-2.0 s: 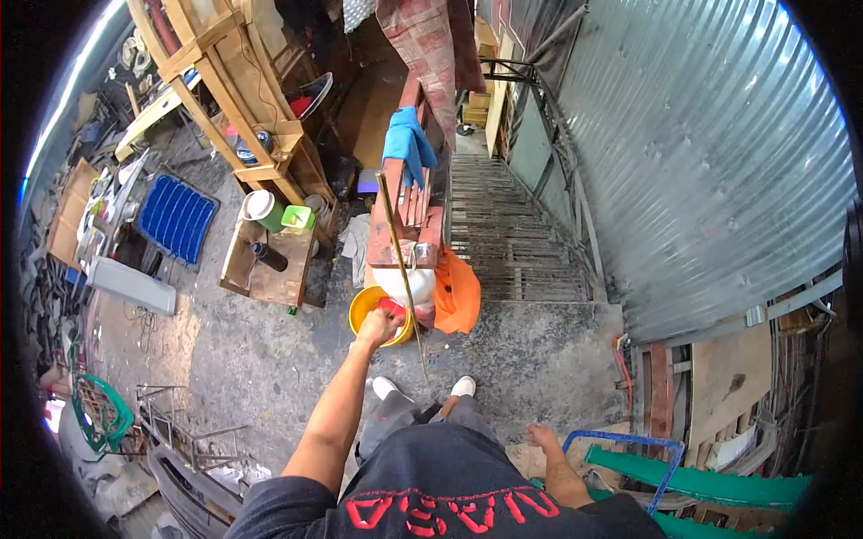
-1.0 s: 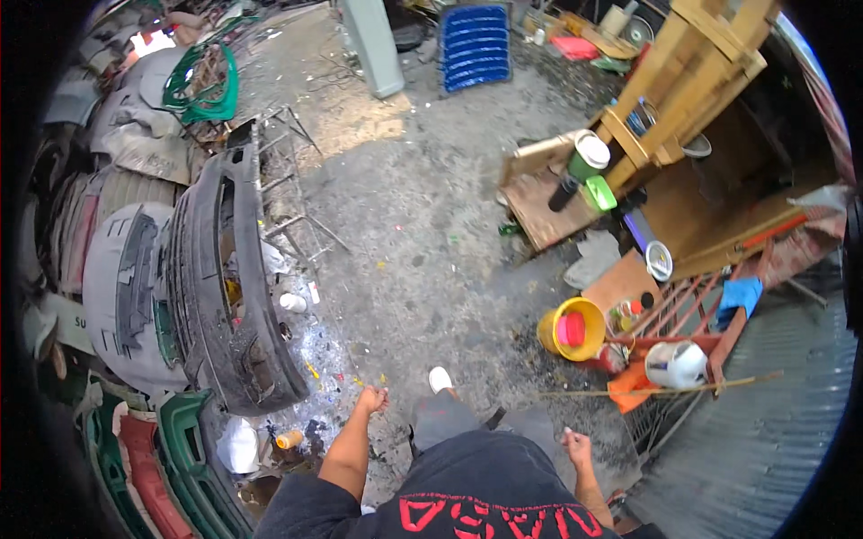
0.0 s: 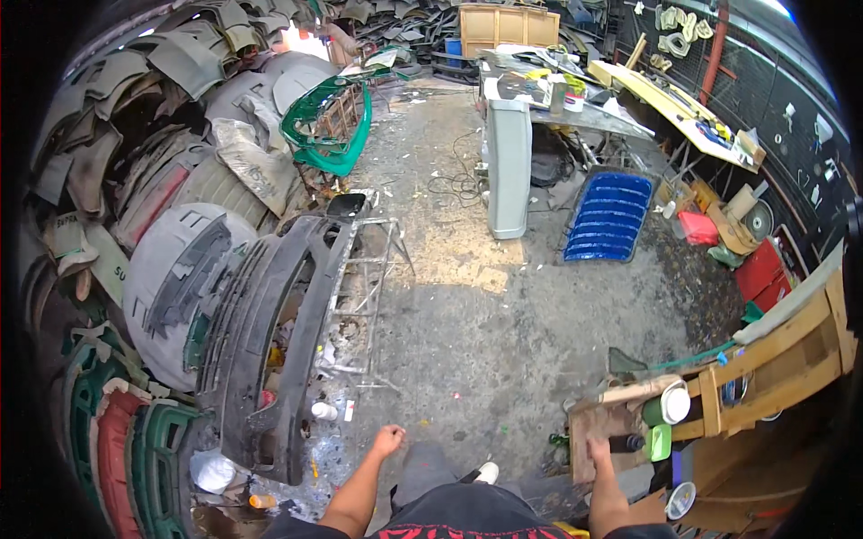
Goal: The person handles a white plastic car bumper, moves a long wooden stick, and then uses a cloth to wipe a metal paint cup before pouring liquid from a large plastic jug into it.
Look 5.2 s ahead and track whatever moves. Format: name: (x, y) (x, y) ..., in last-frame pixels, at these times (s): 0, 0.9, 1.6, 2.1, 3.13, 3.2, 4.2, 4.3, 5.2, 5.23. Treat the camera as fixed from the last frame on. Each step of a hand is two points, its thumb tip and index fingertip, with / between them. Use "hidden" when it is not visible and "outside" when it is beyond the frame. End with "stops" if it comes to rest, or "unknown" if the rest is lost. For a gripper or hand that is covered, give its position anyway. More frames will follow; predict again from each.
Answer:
left hand: (405, 430)/(405, 437) (392, 284)/(392, 290) (401, 219)/(402, 224) (374, 166)/(374, 170) (409, 113)/(408, 117) (409, 111)/(408, 114) (423, 120)/(421, 122) (435, 135)/(435, 137) (475, 169)/(476, 170) (475, 168)/(476, 169)
right hand: (588, 435)/(585, 443) (529, 367)/(531, 372) (491, 189)/(493, 196) (457, 209)/(457, 213) (418, 133)/(413, 138) (417, 139)/(410, 147) (392, 134)/(386, 137) (391, 140)/(382, 145) (481, 213)/(478, 219) (481, 215)/(478, 221)

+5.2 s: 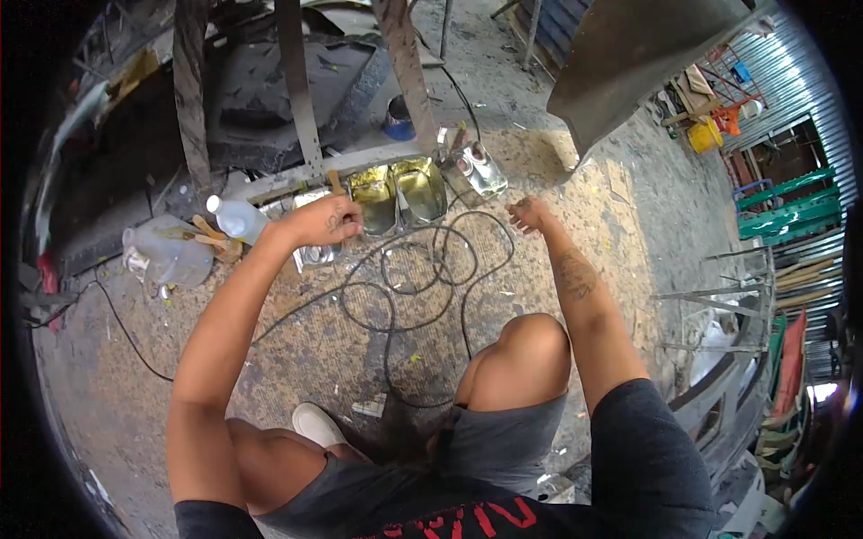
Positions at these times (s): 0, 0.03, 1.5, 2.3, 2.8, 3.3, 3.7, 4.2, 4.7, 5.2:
cut-open silver metal can: (481, 171) (481, 171) (471, 177) (395, 266) (260, 308) stops
cut-open silver metal can: (314, 245) (314, 245) (314, 245) (314, 245) (314, 245) (314, 245) (317, 232) (339, 319) (395, 348) (389, 348)
left hand: (358, 228)/(352, 226) (355, 228)/(348, 226) (410, 462)/(403, 445) (363, 478)/(375, 448) (364, 486)/(372, 452) (352, 486)/(362, 451) (348, 487)/(358, 453) (316, 190)/(314, 186) (344, 187)/(341, 175) (331, 184)/(331, 181)
right hand: (504, 205)/(509, 215) (504, 207)/(509, 215) (465, 158)/(484, 159) (453, 275)/(449, 264) (288, 329)/(286, 317) (330, 260)/(331, 273) (342, 256)/(345, 267) (386, 328)/(403, 331) (426, 362)/(446, 347) (421, 360)/(438, 342)

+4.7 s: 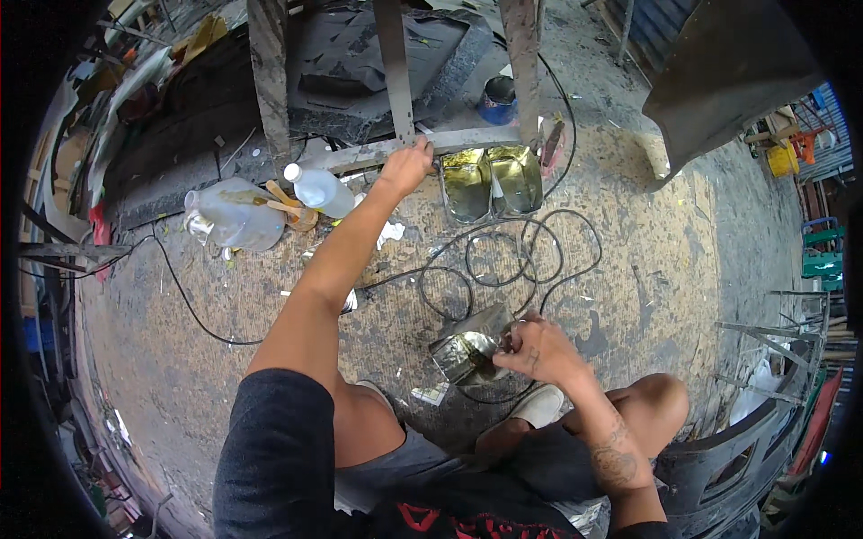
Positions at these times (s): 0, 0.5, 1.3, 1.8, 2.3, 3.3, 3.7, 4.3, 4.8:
cut-open silver metal can: (475, 346) (471, 346) (460, 350) (443, 347) (460, 292) (470, 304) (456, 284) (397, 202) (412, 206)
left hand: (429, 164)/(426, 152) (415, 161)/(415, 157) (379, 167)/(377, 147) (355, 255)/(347, 251) (379, 233)/(371, 227) (375, 237)/(368, 228) (377, 232)/(366, 220) (343, 177)/(334, 172) (300, 175)/(295, 179)
right hand: (500, 360)/(522, 347) (496, 359)/(515, 341) (484, 362)/(504, 342) (468, 351)/(486, 332) (507, 294)/(514, 251) (515, 291)/(527, 267) (500, 277)/(510, 253) (437, 200)/(445, 202) (436, 228)/(428, 232)

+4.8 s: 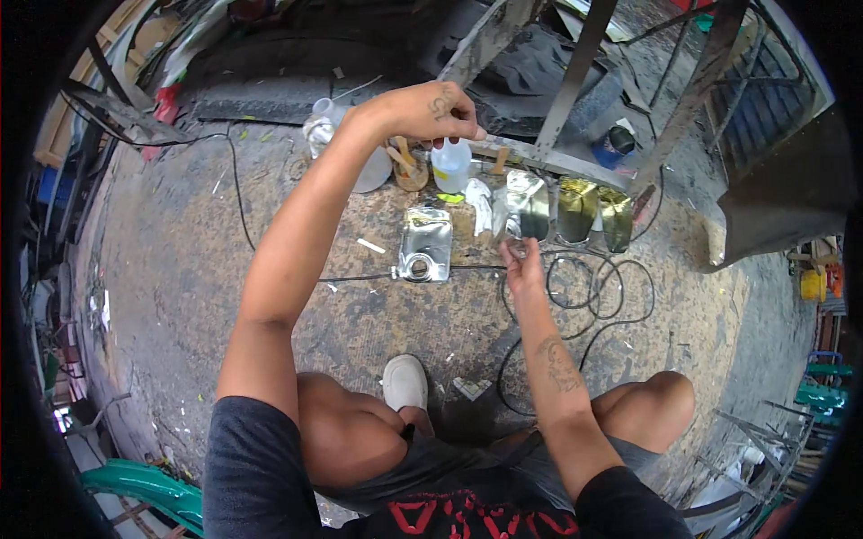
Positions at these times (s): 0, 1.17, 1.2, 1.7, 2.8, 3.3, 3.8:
cut-open silver metal can: (425, 245) (428, 245) (429, 243) (438, 237) (554, 288) (573, 294) (574, 291)
large translucent plastic jug: (353, 152) (348, 140) (349, 138) (321, 133) (394, 254) (391, 241) (394, 242)
left hand: (485, 136)/(466, 137) (321, 116)/(326, 115) (319, 115)/(325, 113) (264, 100)/(270, 103) (454, 223)/(452, 199) (508, 277)/(489, 254) (513, 276)/(496, 255)
right hand: (531, 237)/(521, 237) (421, 273)/(419, 276) (422, 273)/(421, 275) (435, 266)/(440, 269) (597, 289)/(595, 273) (576, 285)/(589, 299) (576, 288)/(588, 299)

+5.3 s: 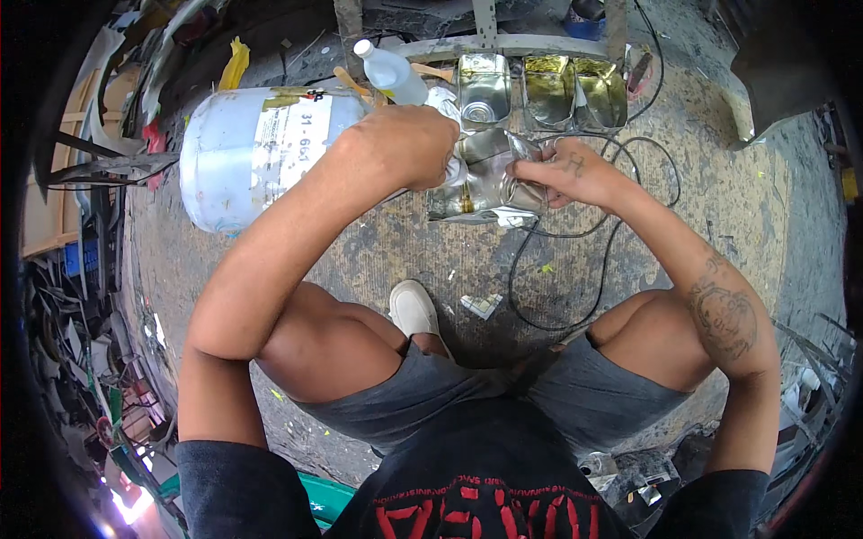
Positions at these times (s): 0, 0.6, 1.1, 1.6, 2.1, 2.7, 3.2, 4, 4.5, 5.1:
cut-open silver metal can: (485, 178) (487, 176) (494, 155) (515, 133) (532, 123) (521, 140) (473, 136) (516, 116) (495, 121) (487, 137)
large translucent plastic jug: (290, 155) (296, 158) (326, 162) (368, 160) (372, 149) (374, 165) (306, 172) (353, 143) (329, 153) (309, 163)
left hand: (434, 164)/(419, 152) (438, 155)/(417, 142) (428, 141)/(420, 124) (426, 134)/(428, 121) (436, 130)/(431, 117) (405, 128)/(407, 108) (416, 147)/(412, 131) (439, 106)/(427, 98) (417, 110)/(418, 92) (420, 133)/(411, 122)
right hand: (516, 173)/(542, 186) (520, 167)/(552, 189) (535, 151)/(561, 167) (564, 122)/(586, 146) (578, 120)/(588, 133) (544, 122)/(573, 154) (517, 126)/(551, 150) (574, 100)/(579, 114) (553, 113)/(566, 128) (542, 127)/(555, 127)

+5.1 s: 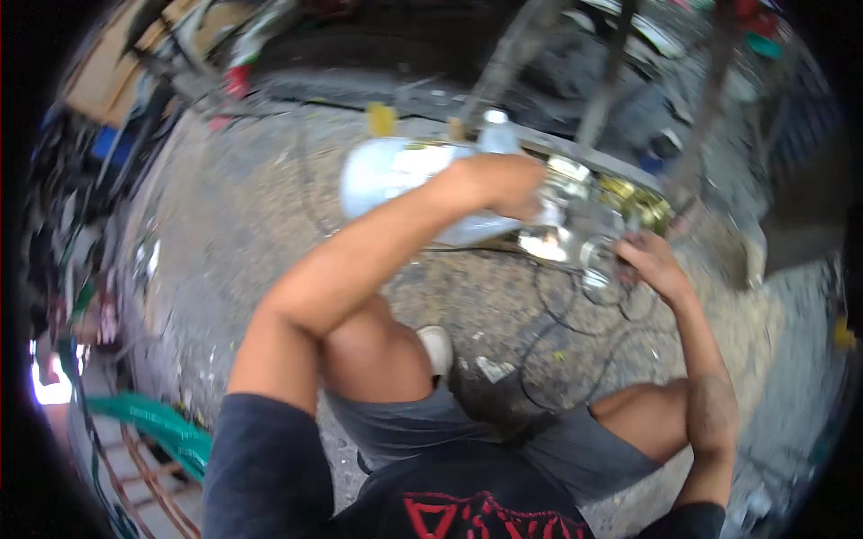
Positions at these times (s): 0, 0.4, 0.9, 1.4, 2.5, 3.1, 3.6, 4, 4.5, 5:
cut-open silver metal can: (572, 236) (564, 250) (558, 252) (557, 253) (563, 251) (576, 243) (590, 232) (597, 231) (589, 230) (579, 245)
large translucent plastic jug: (429, 189) (426, 186) (427, 175) (427, 173) (466, 221) (478, 218) (489, 201) (497, 190) (460, 205) (450, 181)
left hand: (533, 213)/(525, 200) (536, 228)/(521, 205) (534, 238)/(527, 215) (531, 235)/(530, 216) (499, 214)/(482, 202) (514, 206)/(512, 189) (535, 183)/(520, 170) (534, 182)/(522, 167) (533, 213)/(524, 198) (535, 231)/(526, 215)
right hand: (617, 246)/(622, 247) (598, 259)/(610, 274) (588, 265)/(603, 266) (586, 259)/(599, 276) (591, 259)/(606, 272) (605, 250)/(618, 271) (621, 241)/(627, 261) (628, 243)/(632, 263) (618, 245)/(626, 252) (604, 256)/(616, 259)

